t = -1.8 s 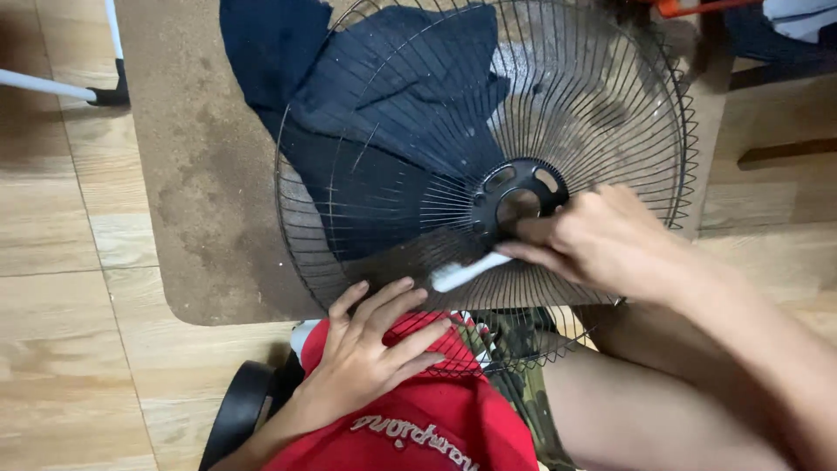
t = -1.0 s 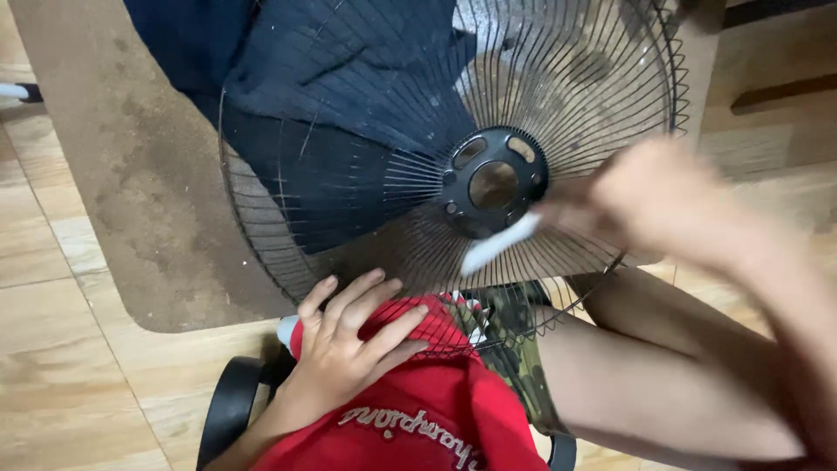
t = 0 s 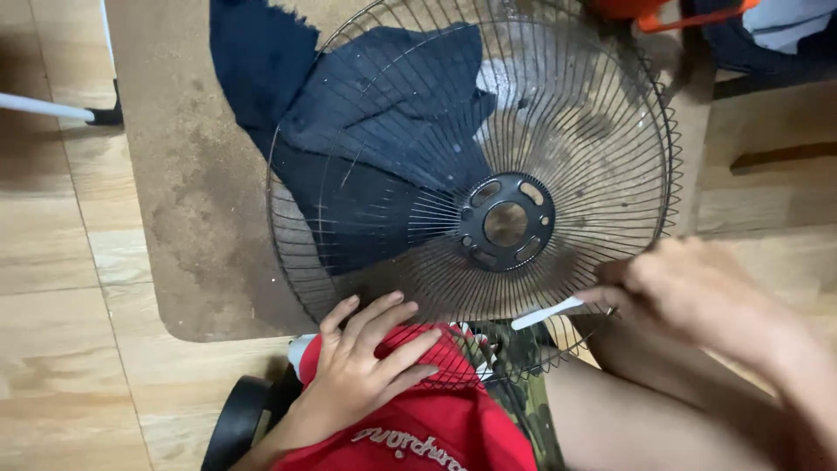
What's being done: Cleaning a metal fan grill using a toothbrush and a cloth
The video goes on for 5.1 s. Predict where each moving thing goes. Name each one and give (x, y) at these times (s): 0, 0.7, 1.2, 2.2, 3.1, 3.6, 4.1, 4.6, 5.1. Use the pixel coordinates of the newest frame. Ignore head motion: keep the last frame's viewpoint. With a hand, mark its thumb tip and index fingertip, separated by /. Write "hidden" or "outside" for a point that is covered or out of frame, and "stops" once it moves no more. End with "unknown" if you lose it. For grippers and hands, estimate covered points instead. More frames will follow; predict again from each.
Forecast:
white toothbrush: (565, 305) (586, 258) (626, 241) (621, 233) (602, 226) (543, 283) (640, 233) (632, 249) (528, 302)
right hand: (590, 300)/(640, 302) (613, 266)/(632, 236) (646, 234)/(679, 203) (638, 218)/(686, 194) (624, 212)/(681, 199) (610, 262)/(621, 251) (657, 223)/(714, 206) (651, 248)/(742, 247) (548, 294)/(609, 285)

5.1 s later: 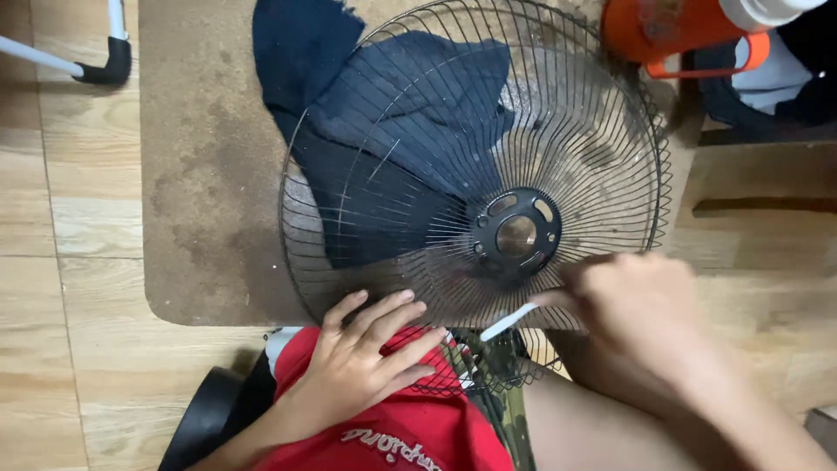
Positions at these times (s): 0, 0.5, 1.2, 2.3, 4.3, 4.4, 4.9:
white toothbrush: (521, 311) (512, 284) (502, 302) (492, 216) (772, 136) (657, 205) (639, 206)
right hand: (542, 305)/(595, 302) (534, 284)/(563, 258) (521, 305)/(563, 294) (517, 223)/(540, 231) (755, 170)/(761, 178) (705, 195)/(727, 212) (673, 210)/(683, 221)

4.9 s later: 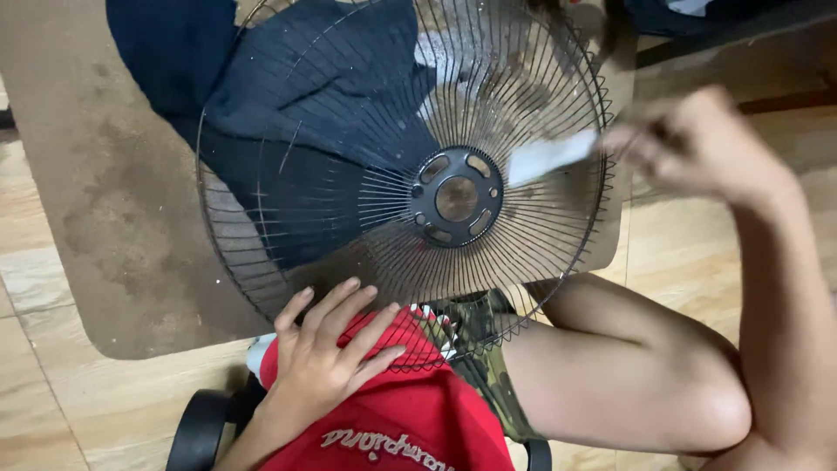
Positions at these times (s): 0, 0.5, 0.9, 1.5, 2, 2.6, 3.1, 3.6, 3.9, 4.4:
white toothbrush: (575, 148) (540, 132) (502, 176) (551, 215) (536, 236) (569, 214) (529, 244) (572, 217) (571, 216) (503, 288)
right hand: (607, 147)/(620, 156) (578, 142)/(567, 149) (545, 155)/(545, 162) (568, 212)/(585, 214) (565, 233)/(574, 229) (589, 211)/(598, 204) (553, 227)/(558, 218) (584, 208)/(604, 192) (583, 213)/(593, 197) (526, 264)/(556, 254)

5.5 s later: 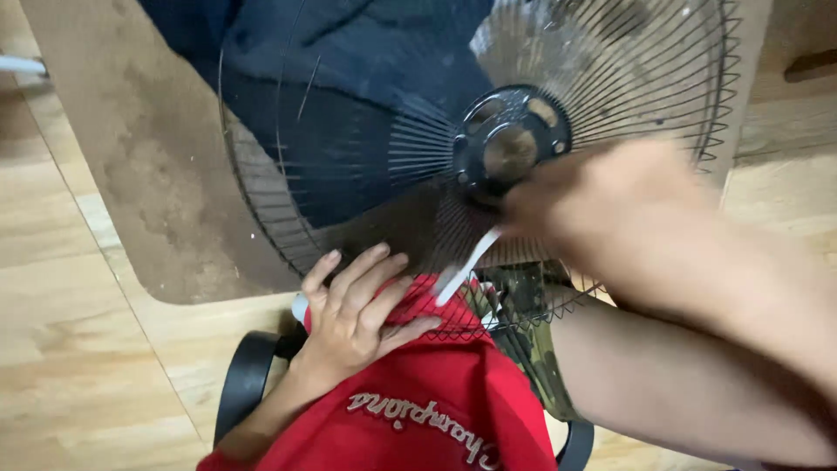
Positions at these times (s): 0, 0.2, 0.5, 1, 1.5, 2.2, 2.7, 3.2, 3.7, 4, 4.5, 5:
white toothbrush: (481, 249) (464, 284) (470, 272) (458, 294) (468, 288) (478, 255) (451, 293) (439, 306) (469, 267) (467, 273) (504, 232) (494, 262)
left hand: (438, 315)/(405, 283) (437, 316)/(408, 283) (437, 316)/(414, 279) (449, 341)/(417, 280) (439, 328)/(419, 279) (429, 313)/(421, 276) (434, 318)/(420, 278) (424, 336)/(419, 278) (430, 321)/(418, 281) (429, 320)/(419, 280) (433, 323)/(422, 278) (436, 325)/(423, 277)
right hand: (513, 225)/(550, 218) (525, 243)/(522, 246) (524, 244)/(542, 236) (525, 253)/(529, 277) (526, 274)/(527, 267) (500, 256)/(504, 220) (507, 275)/(489, 249) (488, 269)/(473, 261) (504, 265)/(484, 225) (500, 262)/(494, 232) (529, 237)/(522, 198) (542, 248)/(540, 231)

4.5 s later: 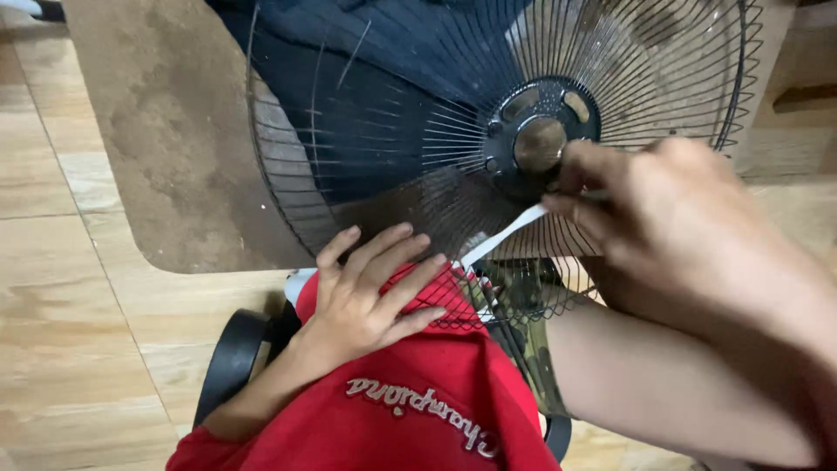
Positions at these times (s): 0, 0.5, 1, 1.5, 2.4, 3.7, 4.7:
white toothbrush: (522, 221) (509, 251) (484, 283) (535, 254) (478, 293) (497, 247) (558, 230)
left hand: (445, 306)/(439, 261) (448, 308)/(440, 260) (447, 307)/(439, 260) (448, 305)/(439, 259) (444, 329)/(429, 261) stops
right hand: (547, 227)/(542, 190) (558, 239)/(556, 224) (562, 268)/(518, 252) (590, 266)/(571, 242) (506, 268)/(518, 273) (519, 231)/(519, 204) (594, 242)/(619, 247)

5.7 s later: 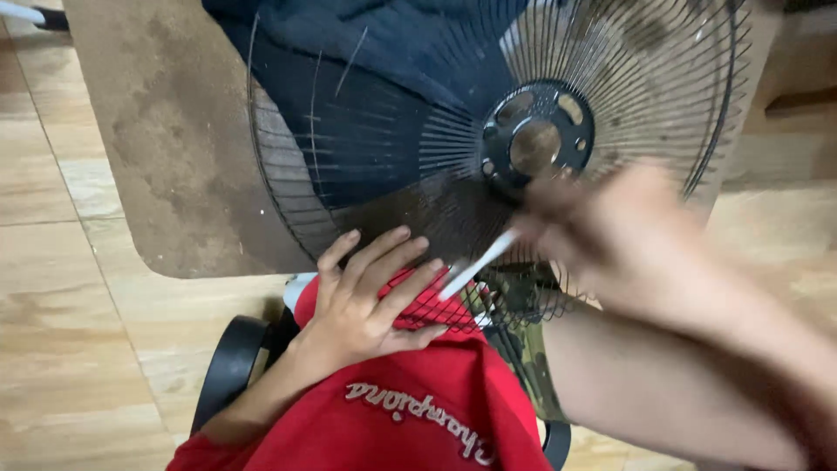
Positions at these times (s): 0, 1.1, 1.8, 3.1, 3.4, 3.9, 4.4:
white toothbrush: (494, 251) (502, 214) (474, 272) (469, 260) (472, 248) (443, 279) (502, 214)
left hand: (447, 327)/(436, 265) (448, 322)/(434, 265) (447, 311)/(435, 265) (441, 300)/(437, 263) stops
right hand: (513, 240)/(520, 236) (526, 206)/(531, 194) (501, 259)/(511, 260) (506, 231)/(519, 223) (500, 228)/(501, 219) (496, 254)/(488, 244) (525, 200)/(540, 191)

